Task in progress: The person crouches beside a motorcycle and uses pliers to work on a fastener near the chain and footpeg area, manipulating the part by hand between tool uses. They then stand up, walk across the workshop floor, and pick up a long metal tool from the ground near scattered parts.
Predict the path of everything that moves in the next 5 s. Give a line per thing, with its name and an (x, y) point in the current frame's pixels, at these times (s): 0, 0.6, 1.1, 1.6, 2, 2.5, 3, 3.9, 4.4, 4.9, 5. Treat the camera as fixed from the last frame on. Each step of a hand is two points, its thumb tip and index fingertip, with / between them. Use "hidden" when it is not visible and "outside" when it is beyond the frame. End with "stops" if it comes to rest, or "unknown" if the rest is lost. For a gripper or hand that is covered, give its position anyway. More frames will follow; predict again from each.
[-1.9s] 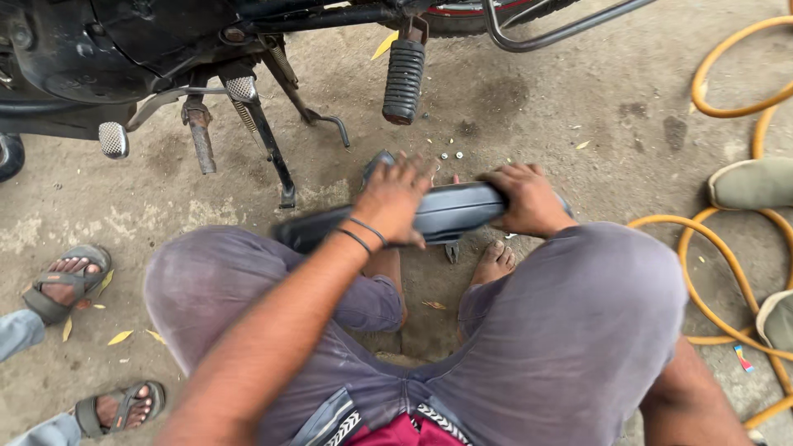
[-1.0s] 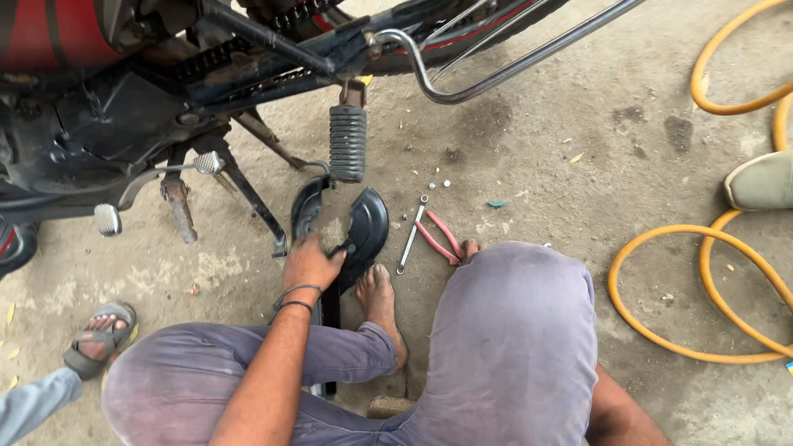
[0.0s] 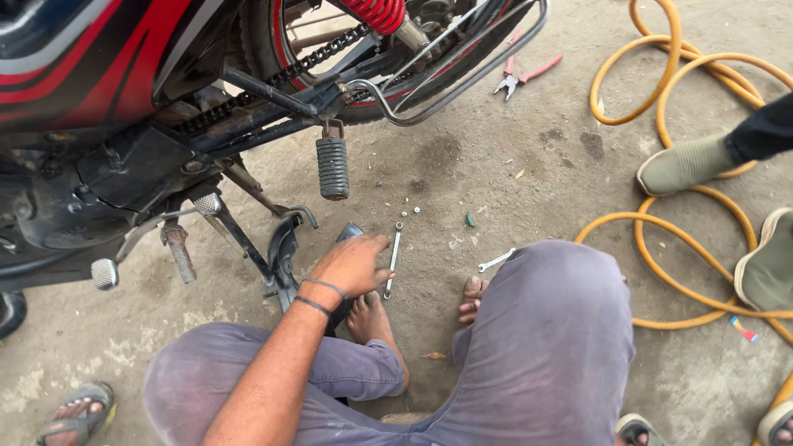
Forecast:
small wooden-top stool: (403, 419) (403, 419) (403, 419) outside (530, 382) hidden outside outside outside hidden hidden
left hand: (392, 275)/(388, 242) (399, 292)/(398, 261) (406, 355)/(410, 326) outside (490, 392)/(492, 368) unknown
right hand: (485, 303)/(484, 298) (494, 329)/(494, 338) (494, 341)/(493, 360) (492, 358)/(512, 321) (604, 443)/(621, 390) outside outside outside outside outside outside

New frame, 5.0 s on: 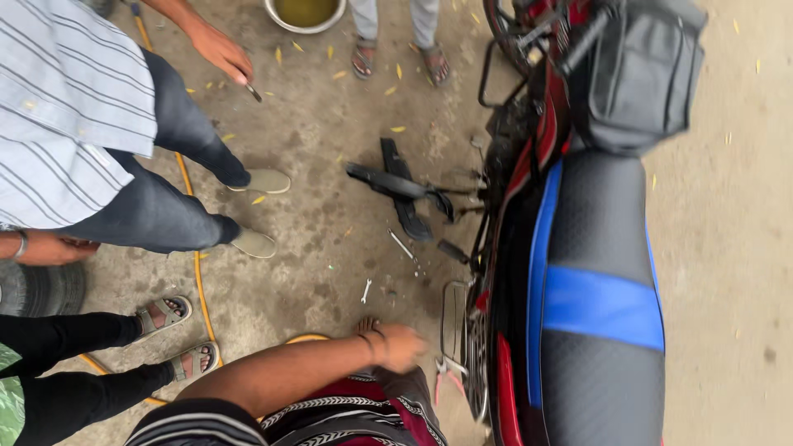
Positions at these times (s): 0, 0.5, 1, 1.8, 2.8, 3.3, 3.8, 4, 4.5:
left hand: (405, 366)/(412, 358) (269, 191)/(261, 185) (235, 78)/(232, 77) (103, 23)/(108, 36) outside outside outside outside outside
right hand: (449, 390)/(448, 387) (432, 241)/(432, 244) (367, 86)/(371, 92) outside outside outside outside outside outside

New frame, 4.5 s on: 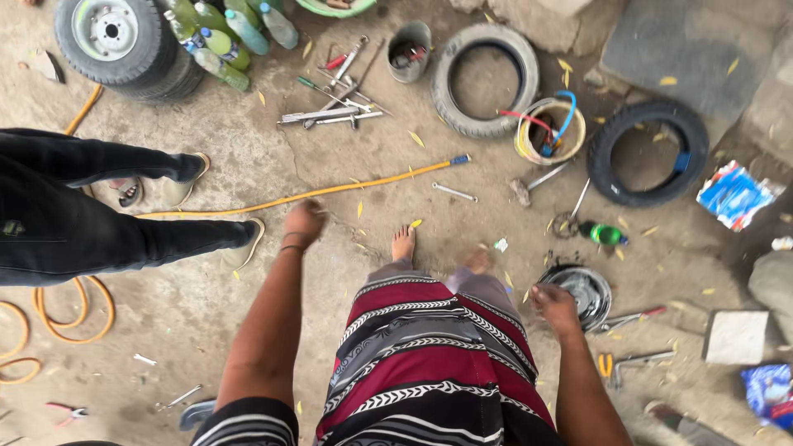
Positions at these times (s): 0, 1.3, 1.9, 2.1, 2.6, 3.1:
long metal socket wrench: (320, 115) (311, 113) (353, 146) (366, 175) (363, 190) (368, 193)
left hand: (328, 211)/(323, 205) (333, 103)/(336, 100) (354, 114)/(356, 127) (362, 105)/(365, 112) (356, 112)/(355, 113) (356, 108)/(357, 105)
right hand: (534, 285)/(533, 281) (336, 172)/(333, 173) (335, 157)/(346, 158) (349, 174)/(351, 181) (344, 186)/(348, 196) (348, 191)/(350, 199)

